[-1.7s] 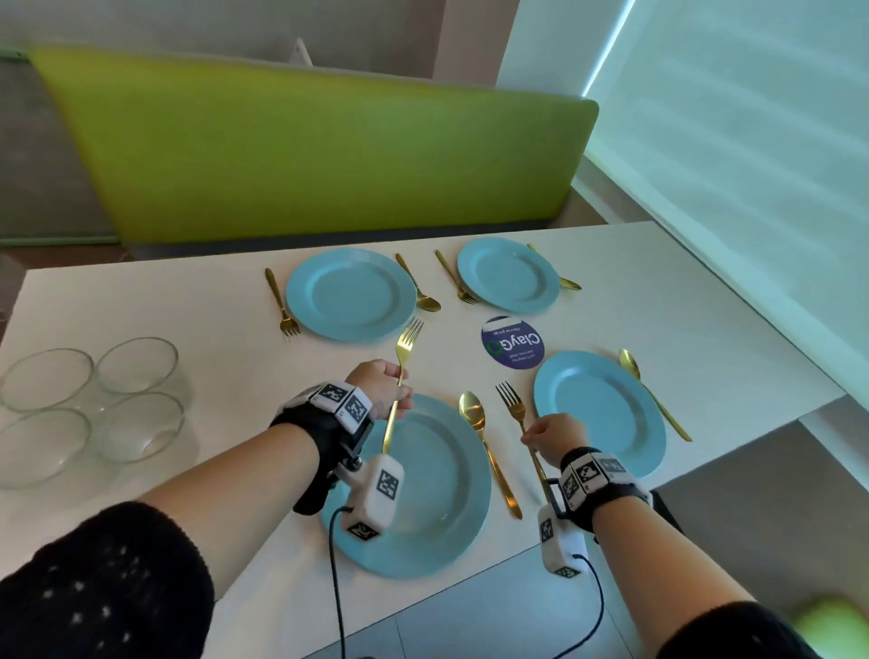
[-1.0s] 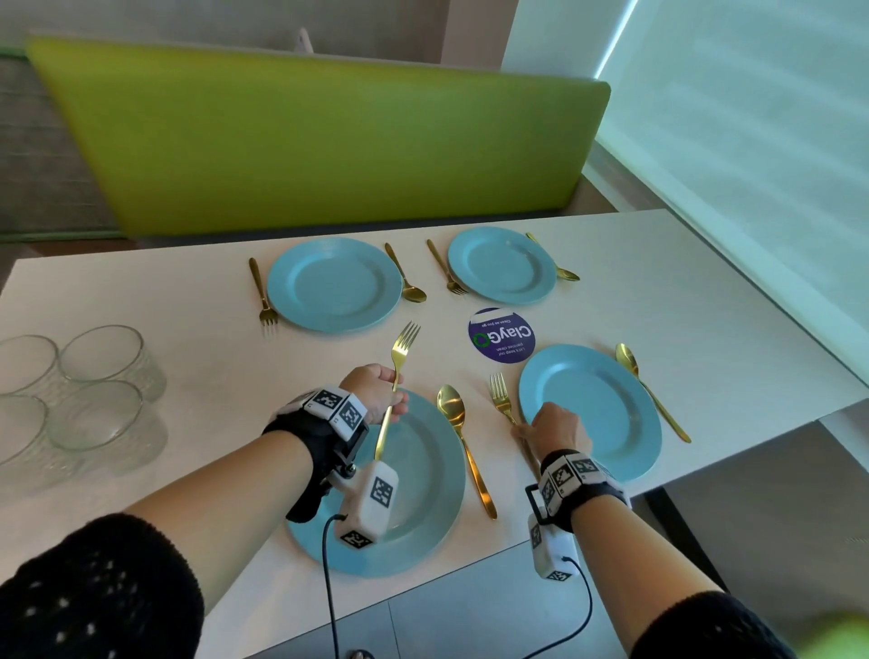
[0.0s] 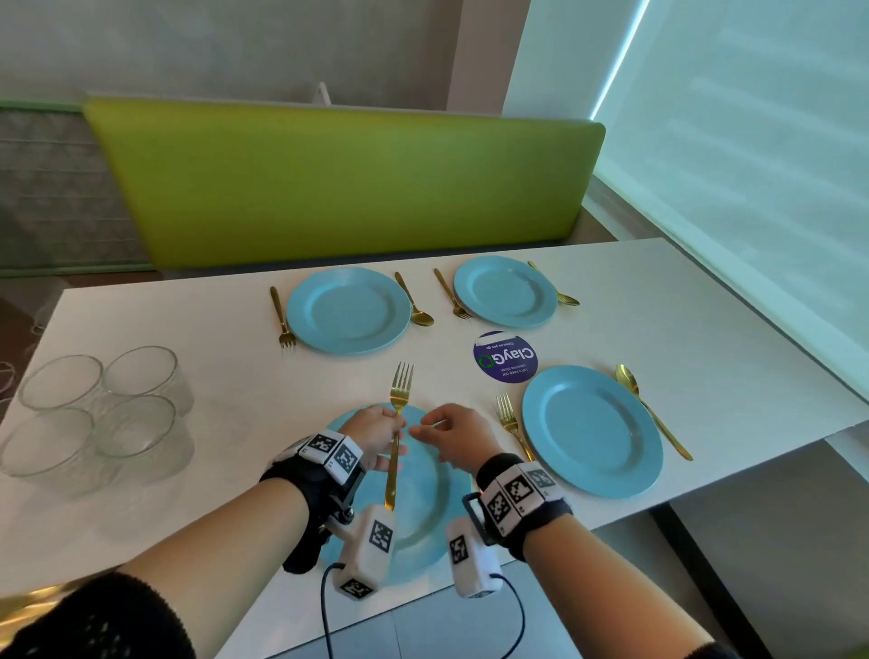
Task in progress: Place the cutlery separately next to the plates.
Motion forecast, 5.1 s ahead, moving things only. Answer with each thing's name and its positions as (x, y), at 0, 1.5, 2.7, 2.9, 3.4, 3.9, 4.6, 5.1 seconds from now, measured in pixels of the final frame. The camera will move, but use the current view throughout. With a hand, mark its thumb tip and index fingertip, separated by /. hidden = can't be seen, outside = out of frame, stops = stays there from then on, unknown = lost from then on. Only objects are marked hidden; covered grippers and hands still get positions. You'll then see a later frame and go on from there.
gold fork: (395, 435) (205, 545) (239, 528) (220, 534) (188, 539) stops
gold knife: (34, 607) (34, 607) (34, 607) (34, 607) outside (4, 635) (9, 647) (40, 582)
left hand: (402, 419)/(405, 422) (163, 480)/(164, 482) (137, 527)/(131, 536) (82, 607)/(89, 543) (20, 607)/(50, 601) (30, 605)/(73, 581) (127, 609)/(118, 616) (139, 559)/(138, 567)
right hand: (407, 428)/(424, 429) (257, 539)/(275, 540) (283, 516)/(332, 513) (268, 525)/(310, 516) (213, 582)/(238, 560) (204, 593)/(222, 581) (135, 596)/(141, 598) (206, 551)/(208, 561)

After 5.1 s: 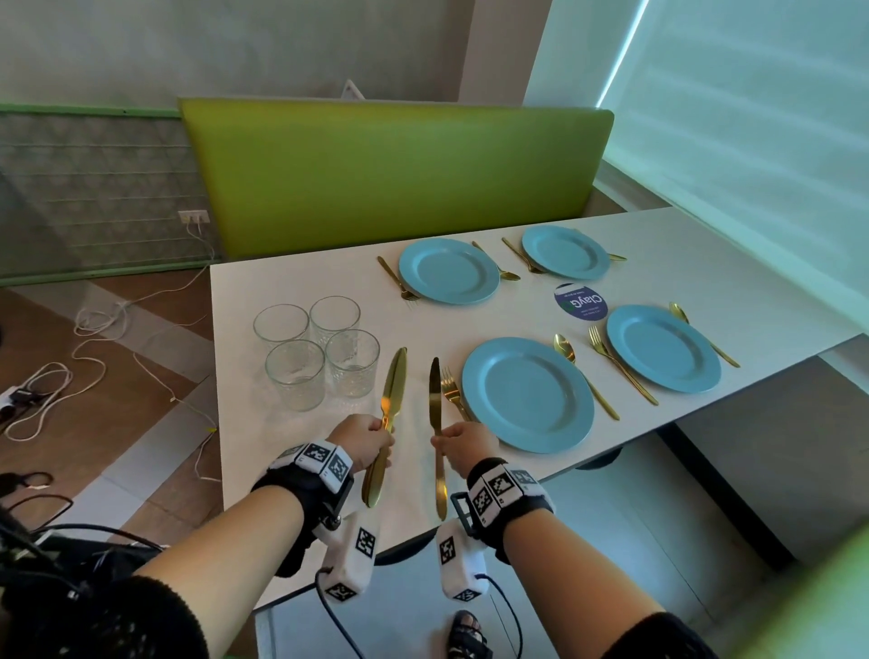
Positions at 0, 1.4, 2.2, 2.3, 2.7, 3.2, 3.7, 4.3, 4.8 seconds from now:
gold knife: (437, 438) (445, 415) (447, 413) (447, 413) (450, 380) stops
gold knife: hidden hidden hidden hidden hidden hidden (572, 340) (612, 358) (607, 354)
gold knife: (384, 427) (395, 399) (388, 407) (388, 408) (409, 403) (473, 388) (546, 344) (546, 330) (555, 329)
left hand: (388, 440)/(395, 441) (404, 410)/(409, 413) (397, 418)/(403, 421) (398, 417)/(403, 421) (415, 415)/(421, 413) (480, 403)/(482, 405) (542, 365)/(546, 360) (542, 350)/(547, 345) (549, 349)/(554, 343)
right hand: (430, 435)/(429, 443) (456, 430)/(455, 437) (463, 428)/(461, 432) (462, 427)/(463, 432) (512, 415)/(512, 417) (486, 384)/(490, 403) (557, 353)/(565, 355) (601, 371)/(603, 371) (615, 362)/(604, 367)

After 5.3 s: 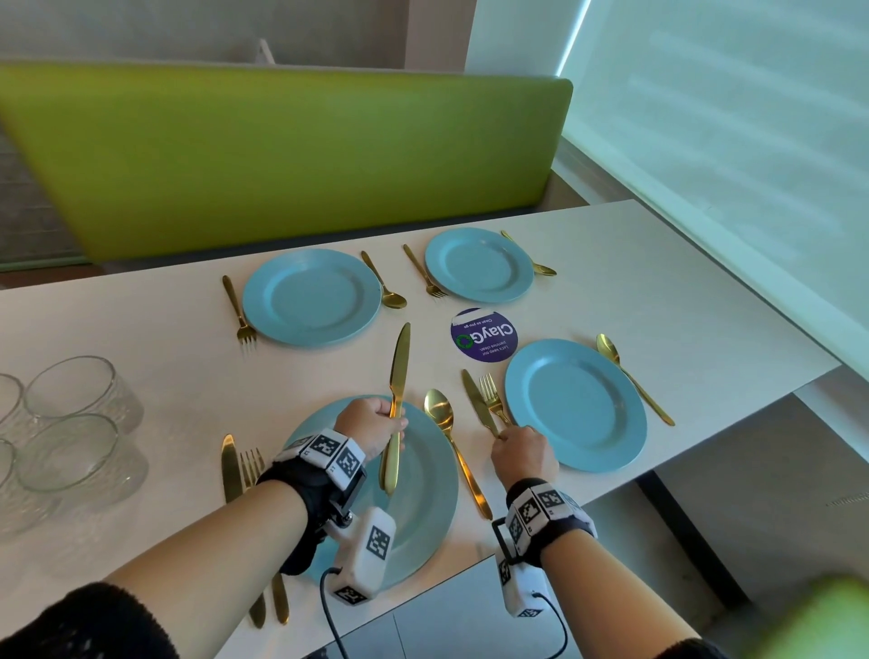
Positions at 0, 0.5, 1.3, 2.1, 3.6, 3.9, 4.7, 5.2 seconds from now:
gold knife: hidden hidden (402, 377) (366, 345) (410, 271) (411, 271) (418, 283) (418, 283)
gold knife: (395, 408) (396, 405) (385, 394) (326, 329) (280, 296) (282, 296) (270, 309) (146, 366)
left hand: (406, 425)/(408, 420) (406, 421)/(407, 415) (394, 421)/(392, 416) (335, 327)/(332, 338) (287, 293)/(289, 299) (291, 293)/(292, 299) (253, 322)/(267, 321) (119, 391)/(144, 360)
right hand: (505, 438)/(497, 441) (505, 437)/(497, 441) (410, 405)/(401, 389) (378, 372)/(368, 358) (421, 276)/(423, 281) (418, 278)/(423, 282) (283, 296)/(271, 285) (144, 406)/(125, 402)

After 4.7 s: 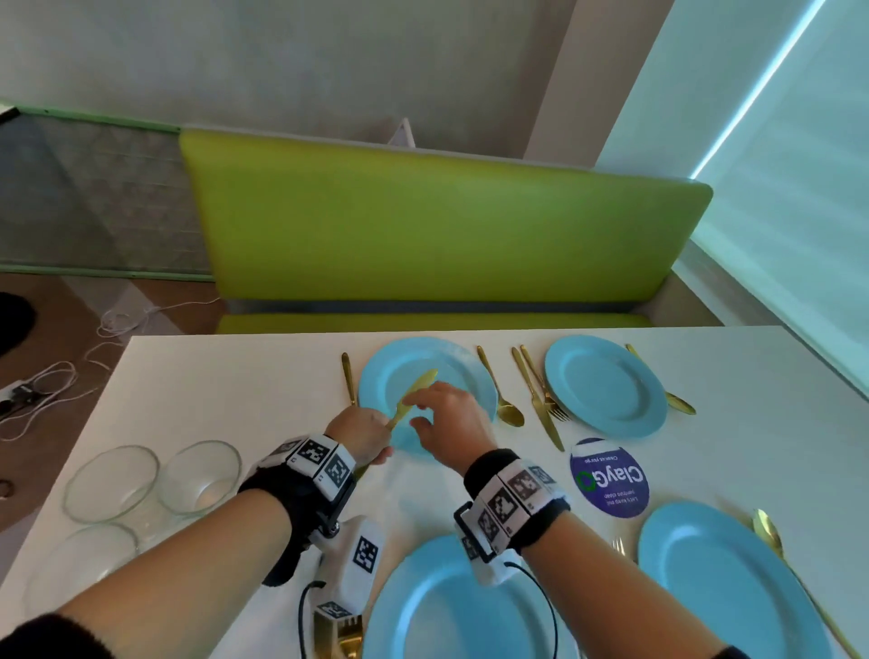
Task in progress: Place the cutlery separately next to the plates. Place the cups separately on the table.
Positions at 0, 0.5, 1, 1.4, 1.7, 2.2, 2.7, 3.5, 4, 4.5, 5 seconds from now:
gold knife: (395, 420) (277, 485) (304, 422) (332, 398) (329, 399) (332, 383) (330, 379) (335, 410) stops
clear drinking glass: (79, 568) (79, 568) (79, 568) (79, 568) (79, 568) (79, 568) (79, 568) (79, 568) (79, 568) (101, 574) (115, 597)
clear drinking glass: (184, 559) (184, 559) (184, 559) (184, 559) (184, 559) (184, 559) (184, 559) (184, 559) (184, 559) (189, 567) (241, 597)
left hand: (376, 431)/(392, 438) (247, 513)/(273, 469) (221, 397)/(231, 377) (218, 359)/(222, 352) (226, 357)/(226, 350) (224, 354)/(223, 348) (220, 352)/(220, 345) (176, 521)/(171, 520) outside/(29, 631) (126, 633)/(92, 544) outside/(113, 565)
right hand: (413, 414)/(402, 395) (266, 533)/(250, 528) (314, 424)/(319, 424) (335, 404)/(346, 407) (328, 401)/(340, 401) (343, 384)/(347, 389) (346, 386)/(347, 391) (290, 533)/(308, 535) (163, 645)/(254, 562) (144, 618)/(243, 531) (197, 646)/(284, 574)

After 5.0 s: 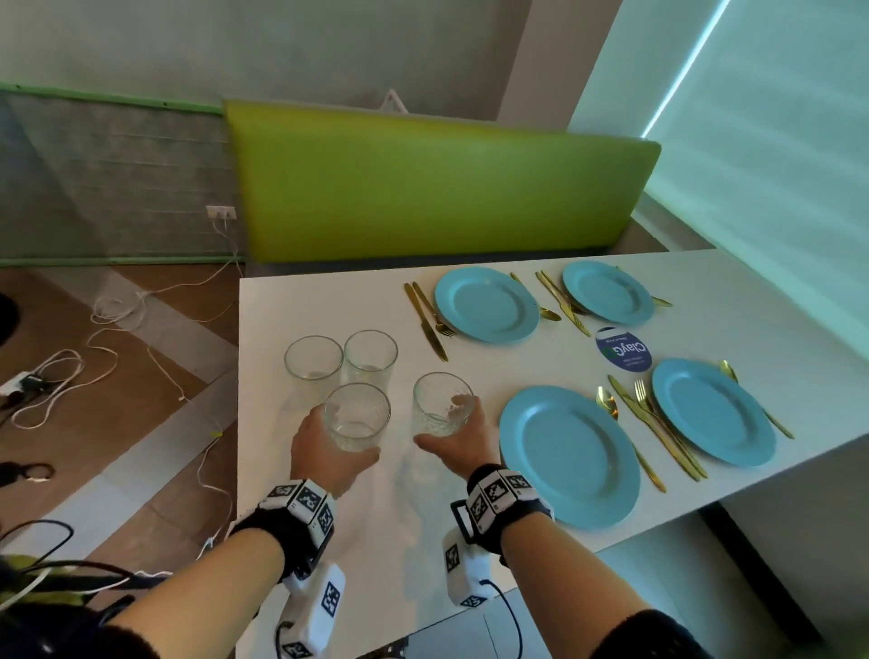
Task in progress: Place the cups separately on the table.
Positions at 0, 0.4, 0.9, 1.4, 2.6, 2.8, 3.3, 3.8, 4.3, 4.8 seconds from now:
clear drinking glass: (356, 417) (502, 362) (608, 297) (617, 299) (627, 333) stops
clear drinking glass: (441, 405) (590, 370) (701, 328) stops
left hand: (381, 450)/(337, 407) (522, 399)/(483, 348) (632, 317)/(590, 293) (639, 315)/(602, 293) (640, 353)/(612, 322) (638, 356)/(608, 324) (594, 342)/(562, 320) (467, 333)/(453, 316) (343, 388)/(266, 319) (337, 396)/(298, 348)
right hand: (418, 438)/(453, 400) (564, 396)/(599, 375) (680, 337)/(710, 335) (675, 326)/(703, 339) (685, 339)/(723, 335) (691, 339)/(731, 332) (693, 347)/(735, 337) (513, 362)/(528, 348) (385, 386)/(416, 348) (356, 389)/(398, 347)

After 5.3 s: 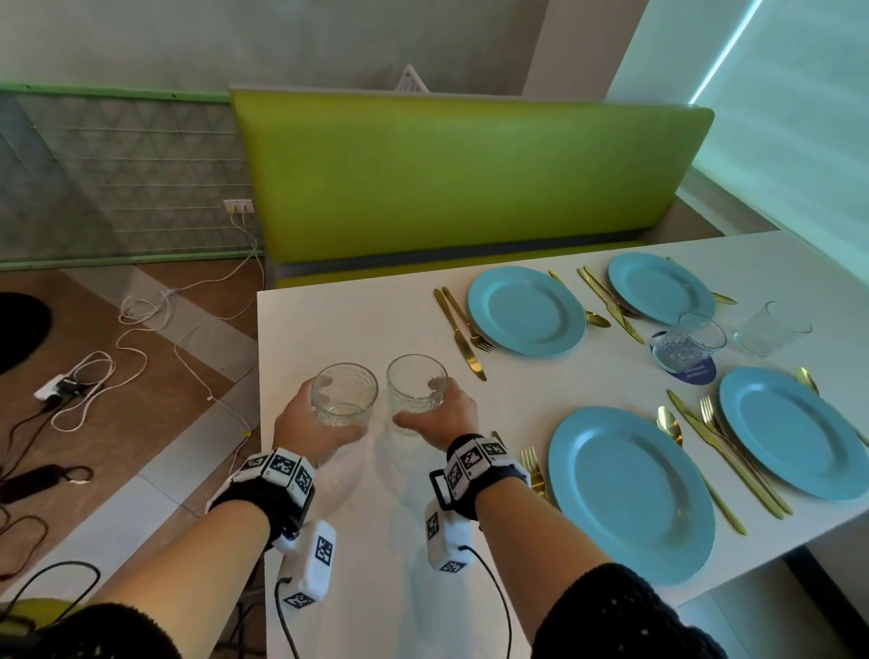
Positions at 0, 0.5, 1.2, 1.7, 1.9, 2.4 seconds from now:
clear drinking glass: (344, 398) (488, 364) (538, 364) (535, 366) (536, 370) (527, 381)
clear drinking glass: (415, 389) (599, 355) (642, 356) (641, 353) (637, 354) (634, 356)
left hand: (367, 433)/(332, 384) (514, 397)/(479, 344) (566, 390)/(531, 345) (563, 391)/(529, 346) (563, 395)/(530, 349) (550, 408)/(521, 361)
right hand: (398, 415)/(431, 383) (575, 370)/(608, 357) (622, 368)/(656, 364) (613, 364)/(650, 363) (612, 376)/(649, 365) (630, 388)/(668, 363)

